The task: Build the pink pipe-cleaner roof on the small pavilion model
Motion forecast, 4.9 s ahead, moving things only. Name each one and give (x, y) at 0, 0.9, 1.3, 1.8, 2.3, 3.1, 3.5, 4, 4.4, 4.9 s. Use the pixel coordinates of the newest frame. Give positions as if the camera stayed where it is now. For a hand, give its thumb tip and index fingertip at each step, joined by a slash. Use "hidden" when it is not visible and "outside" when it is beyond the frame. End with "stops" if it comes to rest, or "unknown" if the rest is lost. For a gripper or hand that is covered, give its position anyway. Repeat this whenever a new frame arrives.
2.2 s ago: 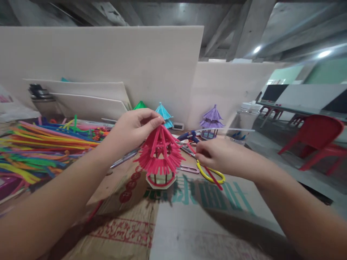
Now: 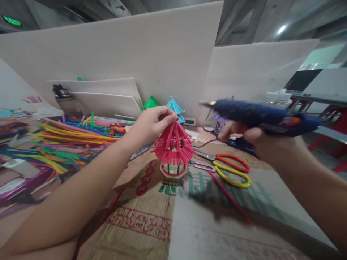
blue hot glue gun: (260, 119) (213, 146) (214, 145) (214, 144) (214, 144) (213, 147) (213, 148) (213, 148) (211, 150) (210, 150)
right hand: (240, 134)/(230, 136) (200, 159)/(204, 147) (200, 158)/(204, 146) (201, 157)/(206, 145) (200, 158)/(205, 146) (198, 160)/(205, 150) (198, 160)/(206, 150) (197, 159)/(205, 151) (194, 161)/(204, 153) (194, 161)/(202, 152)

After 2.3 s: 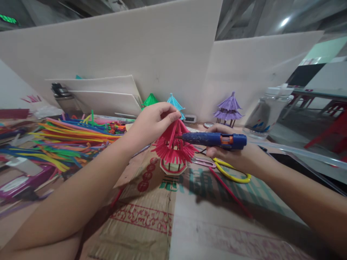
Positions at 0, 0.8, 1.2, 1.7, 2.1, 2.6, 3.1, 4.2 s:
blue hot glue gun: (214, 140) (214, 143) (213, 144) (213, 144) (211, 146) (211, 146) (212, 145) (219, 139)
right hand: (200, 154)/(205, 142) (198, 156)/(205, 146) (198, 156)/(206, 146) (197, 155)/(205, 147) (194, 157)/(204, 149) (194, 157)/(202, 148) (195, 157)/(205, 148) (202, 151)/(211, 144)

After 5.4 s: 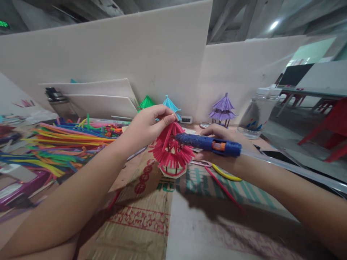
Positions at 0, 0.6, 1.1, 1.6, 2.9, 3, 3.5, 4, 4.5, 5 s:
pink-roofed pavilion model: (172, 149) (174, 149) (174, 149) (174, 150) (172, 148) (172, 148) (172, 149) (167, 145) stops
blue hot glue gun: (208, 144) (212, 140) (216, 137) (220, 134) (200, 150) (200, 150) (205, 145) (203, 120) (196, 124) (197, 124)
left hand: (176, 117)/(173, 124) (178, 118)/(175, 125) (178, 117)/(174, 124) (177, 116)/(173, 124) (176, 115)/(172, 123) (176, 115)/(172, 123) (175, 115)/(172, 123) (168, 111)/(165, 118) stops
right hand: (194, 154)/(200, 142) (196, 151)/(202, 141) (196, 147)/(204, 138) (198, 145)/(207, 138) (188, 159)/(195, 148) (189, 159)/(194, 149) (194, 155)/(201, 144) (199, 126)/(202, 125) (195, 129)/(196, 127) (208, 140)/(211, 141)

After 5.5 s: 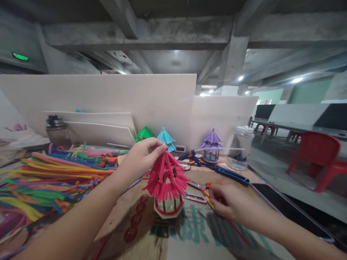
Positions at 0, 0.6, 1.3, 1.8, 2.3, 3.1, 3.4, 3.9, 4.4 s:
pink-roofed pavilion model: (167, 182) (178, 183) (179, 185) (179, 185) (177, 183) (176, 182) (174, 181) stops
short pink pipe cleaner: (228, 220) (196, 198) (190, 205) (186, 197) (182, 185) (177, 182) (174, 183) stops
left hand: (168, 144)/(166, 152) (176, 150)/(174, 156) (179, 153)/(177, 159) (180, 154)/(178, 160) (176, 151)/(174, 157) stops
right hand: (211, 199)/(217, 204) (186, 177)/(192, 184) (183, 181)/(188, 187) (183, 179)/(187, 185) (183, 178)/(188, 184) (177, 197)/(186, 195) (191, 199)/(184, 204) (182, 207)/(178, 205) (178, 216)/(180, 215)

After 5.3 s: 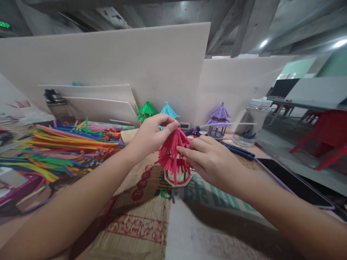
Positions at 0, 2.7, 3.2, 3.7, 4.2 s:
bundle of multicolored pipe cleaners: (66, 144) (69, 148) (29, 152) (11, 154) (14, 154)
left hand: (178, 122)/(177, 130) (52, 180)/(69, 159) (56, 150)/(62, 155) (54, 157)/(53, 166) (57, 153)/(59, 162)
right hand: (186, 156)/(177, 151) (139, 250)/(128, 258) (57, 170)/(57, 168) (53, 153)/(55, 151) (55, 165)/(60, 161)

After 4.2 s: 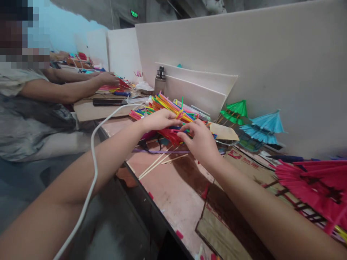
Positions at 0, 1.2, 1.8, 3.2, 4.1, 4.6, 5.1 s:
bunch of long pink pipe cleaners: hidden (175, 136) (174, 136) outside (301, 218) stops
bundle of multicolored pipe cleaners: (171, 114) (173, 115) (173, 116) (238, 128) stops
left hand: (183, 123)/(175, 130) (185, 123)/(179, 129) (184, 124)/(177, 130) outside/(326, 197) (262, 171)/(254, 174) outside outside
right hand: (179, 132)/(180, 131) (182, 133)/(179, 130) (179, 134)/(175, 134) outside outside outside outside

